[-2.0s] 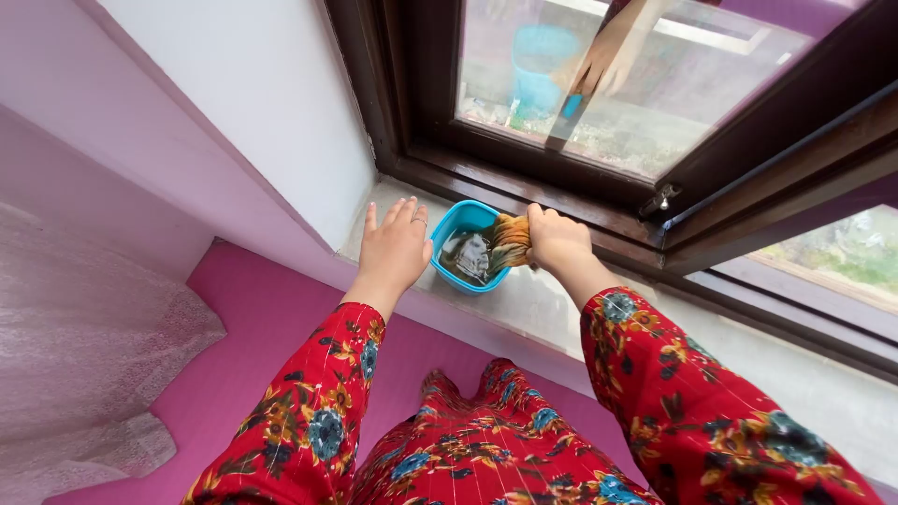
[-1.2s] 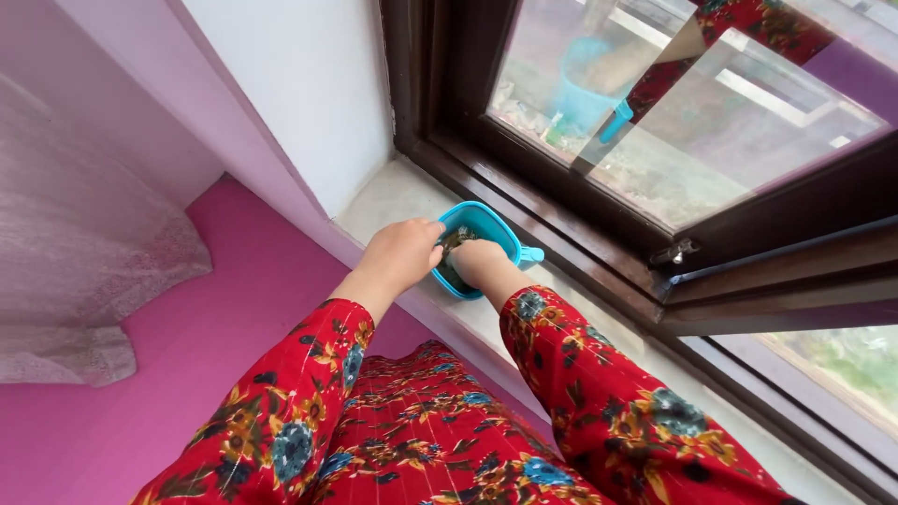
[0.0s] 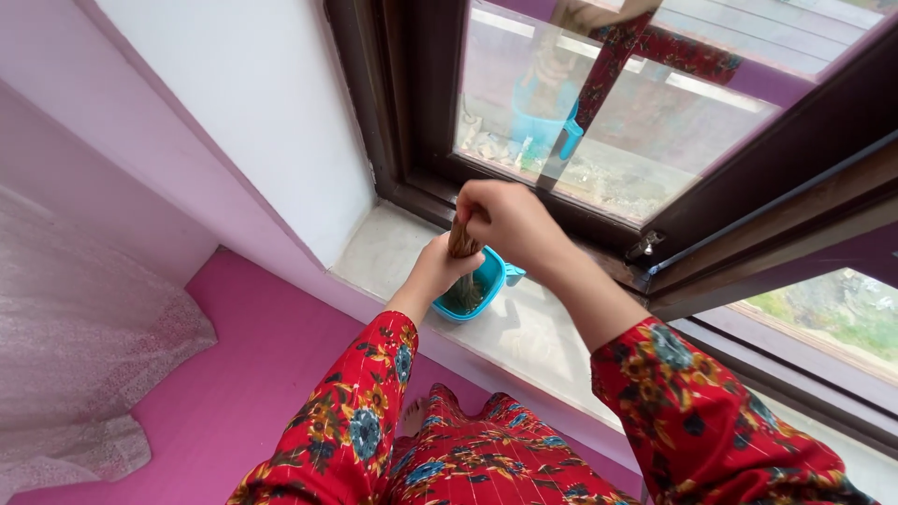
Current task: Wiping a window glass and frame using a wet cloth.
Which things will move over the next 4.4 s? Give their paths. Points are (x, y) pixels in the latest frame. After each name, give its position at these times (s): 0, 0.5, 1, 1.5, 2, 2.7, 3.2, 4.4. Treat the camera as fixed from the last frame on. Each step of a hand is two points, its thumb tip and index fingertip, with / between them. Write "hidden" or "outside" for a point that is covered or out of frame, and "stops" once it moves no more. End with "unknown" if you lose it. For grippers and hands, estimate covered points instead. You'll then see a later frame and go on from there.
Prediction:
yellow-brown cloth: (463, 241) (456, 252) (445, 245) (454, 237) (457, 253) (456, 268) (453, 279) hidden
left hand: (480, 259)/(475, 251) (440, 251)/(434, 241) (424, 257)/(428, 240) (471, 282)/(456, 242) (458, 261)/(449, 237) (480, 292)/(477, 282) (480, 294)/(473, 297) (477, 293)/(467, 309)
right hand: (471, 223)/(466, 214) (480, 231)/(465, 222) (457, 253)/(459, 233) (464, 233)/(460, 214) (477, 237)/(455, 243) (437, 255)/(445, 252) (442, 259)/(445, 266) (442, 250)/(447, 267)

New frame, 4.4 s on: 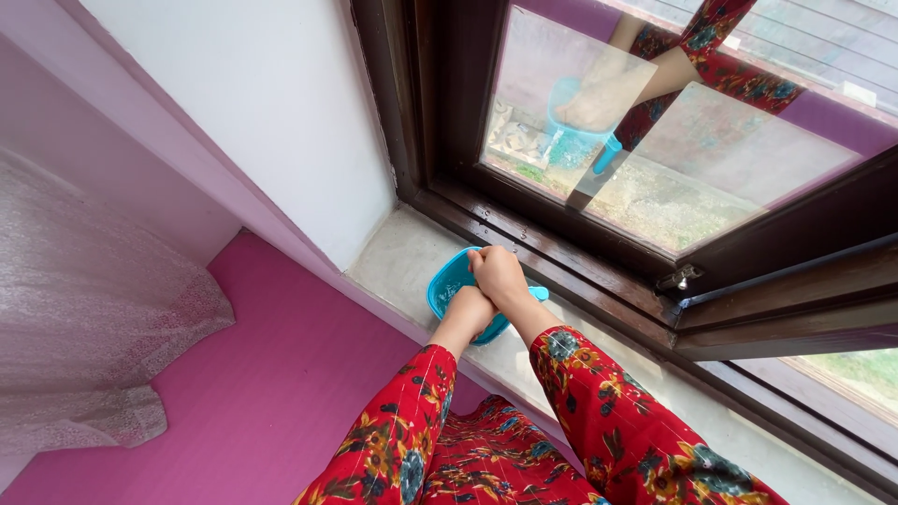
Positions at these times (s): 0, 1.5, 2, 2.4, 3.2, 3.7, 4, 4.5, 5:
blue plastic mug: (463, 292) (486, 303) (552, 348) (711, 446) outside outside stops
yellow-brown cloth: hidden (476, 271) (554, 317) (706, 413) outside (859, 429) (745, 330) (633, 231) (647, 142)
left hand: (502, 299)/(490, 313) (477, 297)/(465, 282) (539, 345)/(531, 319) (682, 440)/(676, 402) outside (848, 446)/(832, 428) (737, 328)/(737, 306) (589, 212)/(592, 200) (626, 137)/(627, 113)
right hand: (470, 252)/(474, 269) (503, 279)/(513, 266) (588, 355)/(583, 350) (749, 480)/(740, 474) outside (888, 451)/(878, 428) (759, 336)/(767, 320) (663, 261)/(676, 236) (680, 166)/(695, 167)

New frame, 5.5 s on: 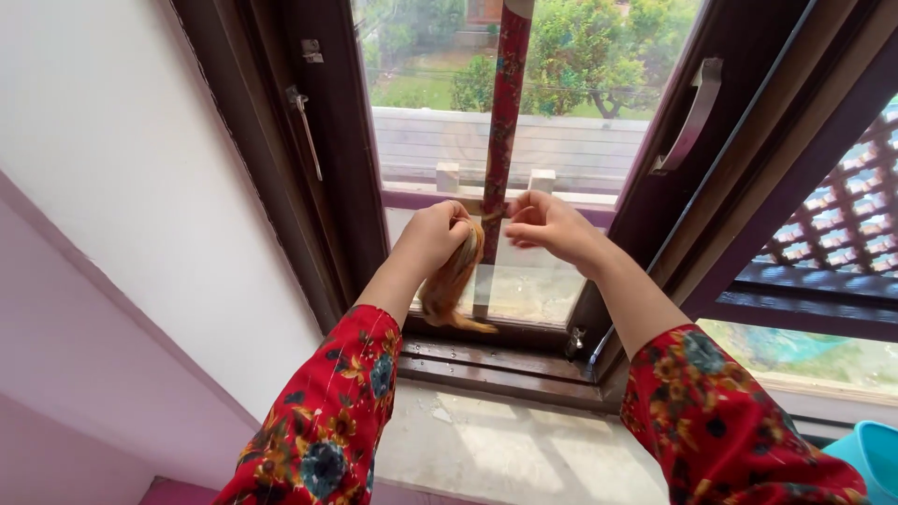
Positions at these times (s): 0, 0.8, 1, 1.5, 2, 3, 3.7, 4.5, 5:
yellow-brown cloth: (455, 269) (503, 227) (565, 211) (677, 226) (713, 207) outside (710, 93) outside outside
left hand: (467, 223)/(468, 221) (511, 192)/(509, 189) (551, 210)/(539, 200) (651, 162)/(649, 171) (670, 138)/(676, 130) (654, 129)/(642, 143) (667, 134)/(654, 154) (670, 116)/(638, 162) (678, 115)/(668, 133)
right hand: (515, 235)/(525, 231) (512, 228)/(529, 206) (599, 214)/(615, 208) (683, 206)/(702, 181) (697, 203)/(733, 174) (670, 65)/(696, 1) outside outside (712, 5)/outside

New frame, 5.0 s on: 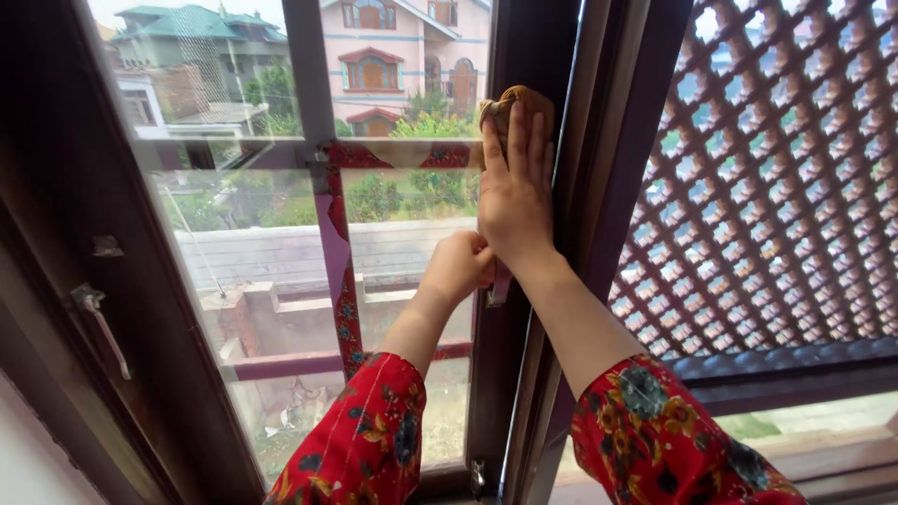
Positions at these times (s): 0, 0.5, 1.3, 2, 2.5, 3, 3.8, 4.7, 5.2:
yellow-brown cloth: (516, 109) (517, 114) (523, 158) (518, 185) (522, 229) (522, 223) (507, 133) (365, 182) (265, 141)
left hand: (498, 246)/(496, 260) (495, 249)/(493, 264) (502, 248)/(498, 248) (503, 253)/(503, 255) (484, 223)/(512, 253) (480, 223)/(507, 260) (328, 276)/(331, 250) (141, 337)/(123, 285) (141, 287)/(130, 235)
right hand: (491, 170)/(487, 117) (495, 173)/(487, 118) (512, 218)/(500, 171) (520, 217)/(500, 167) (511, 287)/(496, 241) (519, 277)/(505, 232) (498, 192)/(483, 148) (381, 224)/(344, 205) (273, 190)/(229, 163)

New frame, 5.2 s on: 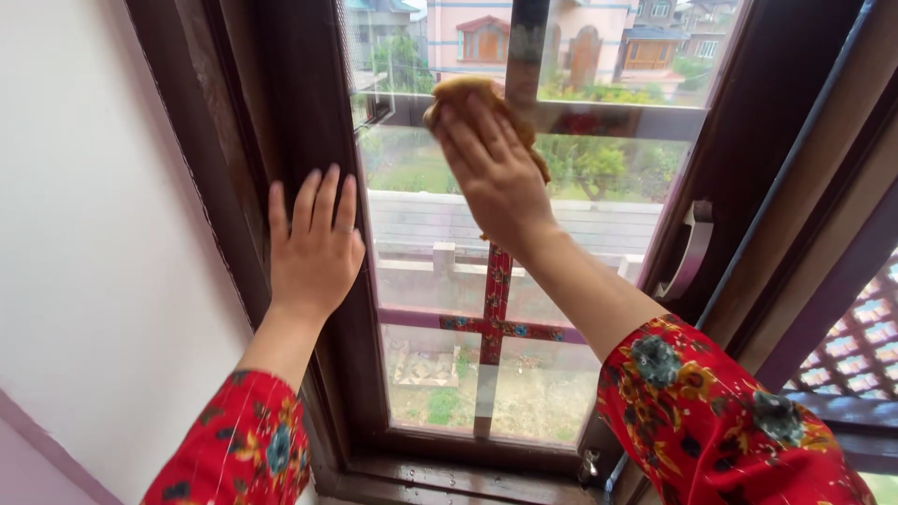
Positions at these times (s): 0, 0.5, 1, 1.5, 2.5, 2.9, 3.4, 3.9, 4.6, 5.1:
yellow-brown cloth: (470, 105) (509, 47) (424, 50) (401, 183) (421, 277) (396, 130) (390, 240) (399, 59) (391, 101) (397, 232)
left hand: (343, 230)/(346, 182) (360, 168)/(350, 106) (361, 168)/(336, 103) (328, 154)/(334, 102) (363, 167)/(338, 107) (364, 171)/(343, 110) (352, 165)/(345, 111) (341, 161)/(344, 110) (336, 172)/(343, 120) (346, 171)/(339, 115)
right hand: (466, 155)/(436, 125) (510, 100)/(484, 66) (426, 108)/(395, 69) (399, 217)/(375, 197) (420, 313)/(402, 294) (401, 179)/(384, 161) (395, 270)/(377, 249) (409, 91)/(387, 70) (407, 139)/(379, 127) (406, 260)/(380, 246)

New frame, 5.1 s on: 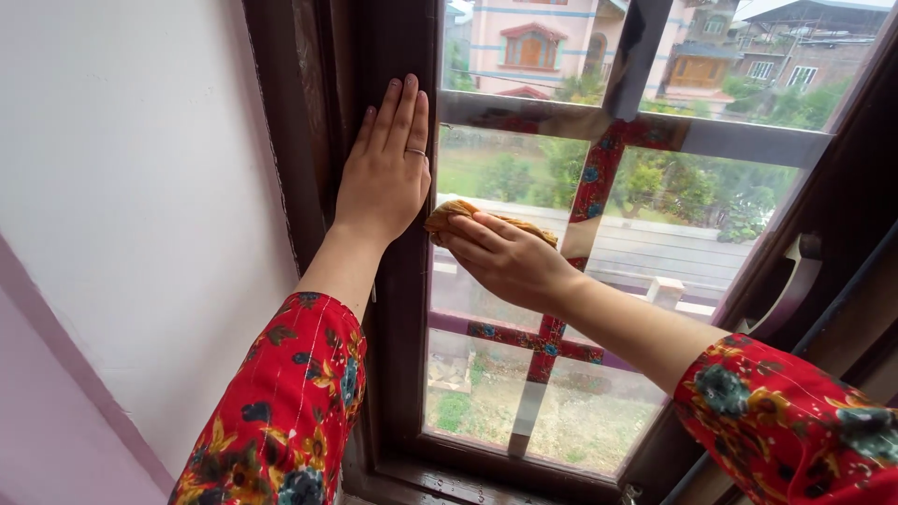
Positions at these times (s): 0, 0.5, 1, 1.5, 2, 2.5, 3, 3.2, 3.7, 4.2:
yellow-brown cloth: (463, 220) (447, 42) outside outside outside outside outside outside outside outside
left hand: (418, 152)/(420, 91) (414, 151)/(418, 91) (431, 103)/(405, 28) (429, 101)/(400, 24) (417, 95)/(398, 22) (409, 93)/(396, 22) (410, 46)/outside (413, 41)/outside (424, 46)/outside (421, 36)/outside
right hand: (469, 250)/(444, 233) (462, 84)/(445, 73) (462, 64)/outside outside outside outside outside outside outside outside

